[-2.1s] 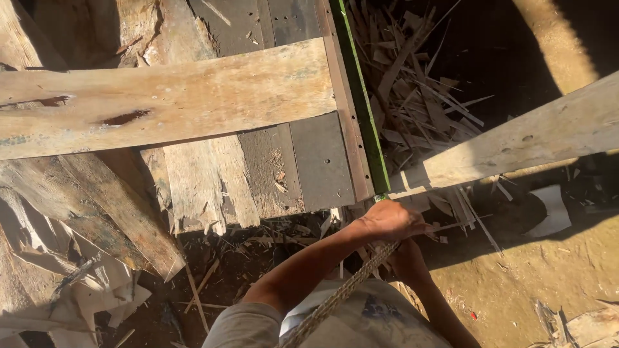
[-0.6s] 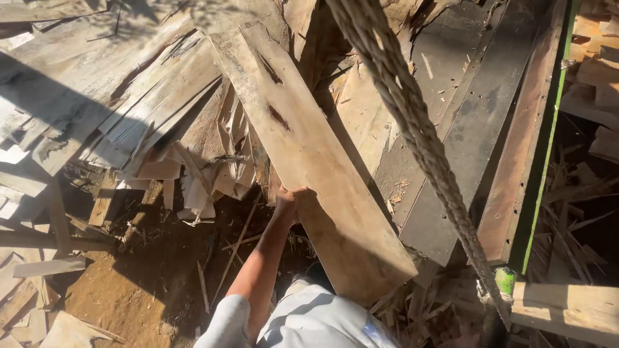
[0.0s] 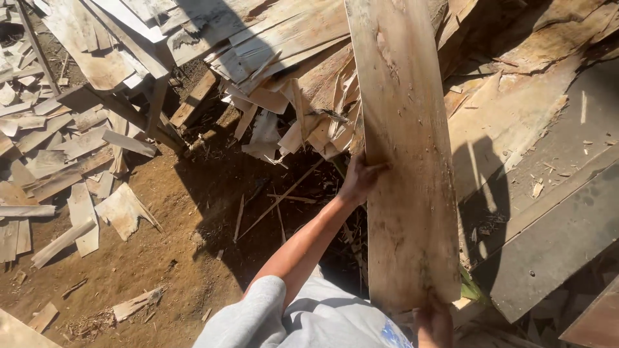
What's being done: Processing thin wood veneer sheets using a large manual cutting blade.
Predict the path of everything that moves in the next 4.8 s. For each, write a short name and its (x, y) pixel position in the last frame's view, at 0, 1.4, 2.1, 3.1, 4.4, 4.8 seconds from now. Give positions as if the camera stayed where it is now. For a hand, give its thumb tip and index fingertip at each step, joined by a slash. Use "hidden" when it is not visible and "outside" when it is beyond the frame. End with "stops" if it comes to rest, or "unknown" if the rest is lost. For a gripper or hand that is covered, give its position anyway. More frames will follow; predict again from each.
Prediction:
left hand: (387, 165)/(385, 154) (362, 230)/(363, 228) (423, 292)/(430, 285) (496, 279)/(508, 265) (486, 264)/(500, 255) (485, 263)/(499, 255)
right hand: (432, 290)/(435, 279) (340, 276)/(343, 268) (369, 344)/(370, 342) (436, 295)/(441, 293) (469, 268)/(464, 270) (455, 269)/(449, 274)

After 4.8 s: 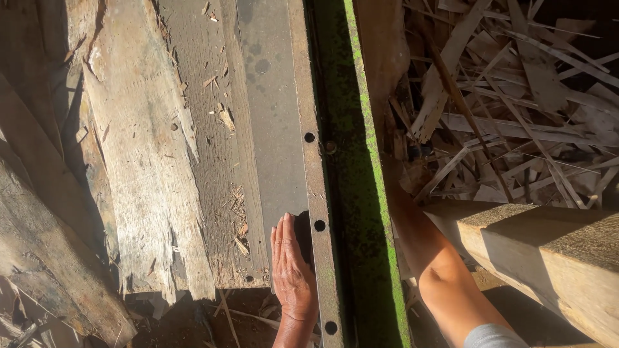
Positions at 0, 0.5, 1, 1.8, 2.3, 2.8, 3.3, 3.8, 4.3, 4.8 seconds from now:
ragged orange veneer sheet: (382, 68) (386, 89) (386, 92) (410, 66) (536, 22) outside (94, 199) (94, 205) (72, 239) (71, 192)
left hand: (295, 245)/(287, 217) (289, 245)/(277, 217) (293, 244)/(285, 216) (316, 262)/(278, 236) (316, 279)/(280, 246) outside/(95, 249) (152, 237)/(164, 227) (138, 255)/(135, 236) (132, 277)/(119, 250) (128, 252)/(100, 226)
right hand: (381, 154)/(385, 164) (392, 172)/(397, 182) (394, 179)/(398, 186) (415, 155)/(408, 158) (551, 155)/(598, 83) unknown

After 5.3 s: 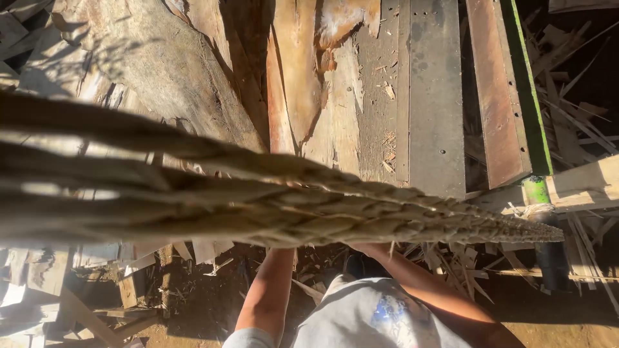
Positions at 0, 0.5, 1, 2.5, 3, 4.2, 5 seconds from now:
green cutting blade with lever handle: (508, 92) (508, 92) (508, 92) (508, 92) (508, 92) (508, 92) (529, 114)
ragged orange veneer sheet: (295, 92) (291, 161) (297, 178) (346, 151) (357, 161) (433, 151) (442, 148)
left hand: (294, 178)/(288, 170) (272, 212)/(270, 195) (291, 210)/(286, 203) (294, 228)/(296, 204) (314, 237)/(316, 215) (400, 199)/(390, 180) (412, 201)/(406, 184)
right hand: (336, 234)/(338, 222) (326, 214)/(329, 211) (336, 225)/(338, 222) (338, 220)/(339, 213) (365, 236)/(359, 229) (526, 244)/(511, 227) (536, 274)/(544, 251)

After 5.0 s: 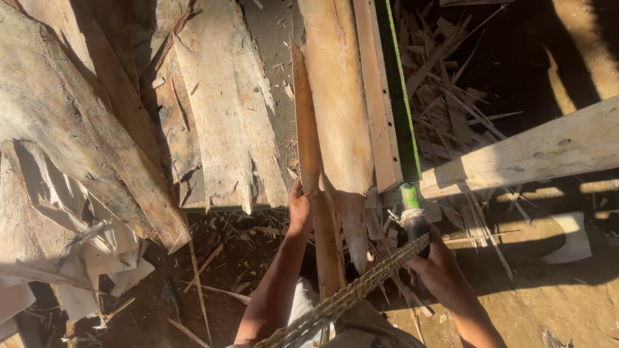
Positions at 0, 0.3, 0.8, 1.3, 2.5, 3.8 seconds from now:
green cutting blade with lever handle: (385, 97) (383, 95) (386, 88) (394, 93) (365, 96) (392, 100)
ragged orange veneer sheet: (334, 135) (330, 143) (330, 136) (324, 144) (318, 131) (317, 129)
left hand: (312, 192)/(307, 175) (311, 205)/(305, 187) (305, 191)/(300, 185) (290, 161)/(291, 153) (300, 158)/(294, 147) (292, 154)/(289, 142)
right hand: (400, 249)/(411, 225) (407, 249)/(419, 224) (432, 241)/(413, 224) (340, 235)/(354, 213) (386, 249)/(394, 229) (407, 248)/(413, 234)

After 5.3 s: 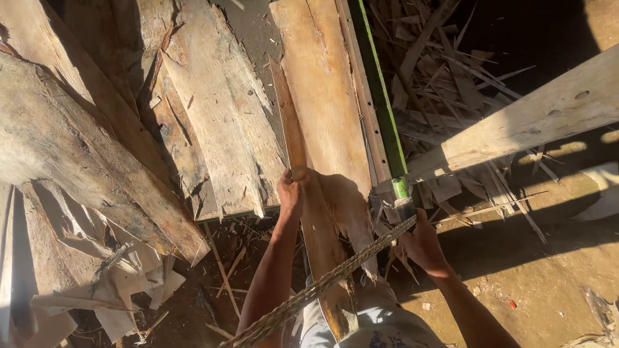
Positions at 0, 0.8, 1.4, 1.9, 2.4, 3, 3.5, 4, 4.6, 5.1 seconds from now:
green cutting blade with lever handle: (369, 97) (406, 105) (412, 100) stops
ragged orange veneer sheet: (324, 140) (300, 183) (320, 158) (316, 166) (317, 169) (324, 181) (305, 172) (311, 160) (314, 191) (297, 255)
short veneer offcut: hidden hidden hidden hidden hidden hidden (441, 163) (446, 152) (486, 95) hidden
left hand: (307, 176)/(302, 166) (246, 219)/(249, 207) (314, 212)/(300, 181) (312, 204)/(311, 171) (313, 200)/(320, 173) (345, 191)/(335, 169) (313, 167)/(308, 148) (275, 186)/(277, 177) (310, 233)/(296, 215) (237, 286)/(243, 259)
right hand: (397, 223)/(408, 213) (448, 239)/(450, 207) (371, 182)/(380, 170) (378, 183)/(383, 184) (369, 188)/(373, 158) (366, 191)/(364, 180) (415, 211)/(412, 201) (432, 207)/(438, 203) (514, 132)/(513, 121) (446, 222)/(445, 185)

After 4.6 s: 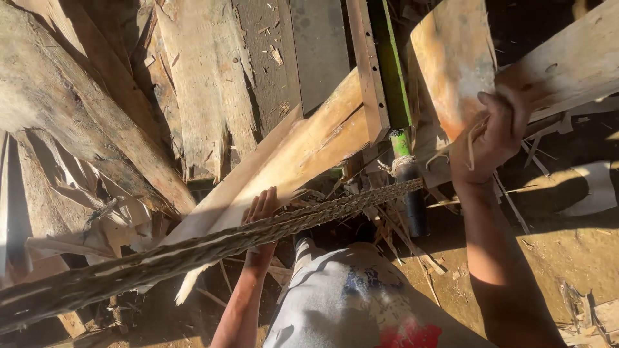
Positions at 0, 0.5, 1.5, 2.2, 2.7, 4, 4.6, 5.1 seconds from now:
green cutting blade with lever handle: (379, 68) (379, 68) (379, 68) (368, 16) (365, 21) (388, 11) (361, 17) (354, 9)
ragged orange veneer sheet: (285, 159) (258, 217) (318, 74) (316, 48) (321, 25) (312, 20) stops
left hand: (284, 204)/(271, 186) (204, 248)/(211, 223) (298, 154)/(276, 146) (328, 141)/(317, 132) (324, 106)/(315, 94) (530, 162)/(484, 156) (386, 135)/(383, 131) (318, 121)/(309, 120)
right hand: (483, 103)/(481, 91) (418, 198)/(421, 162) (350, 183)/(344, 181) (412, 187)/(404, 166) (401, 185)/(406, 164) (438, 185)/(441, 171) (400, 196)/(406, 178) (394, 191)/(399, 178)

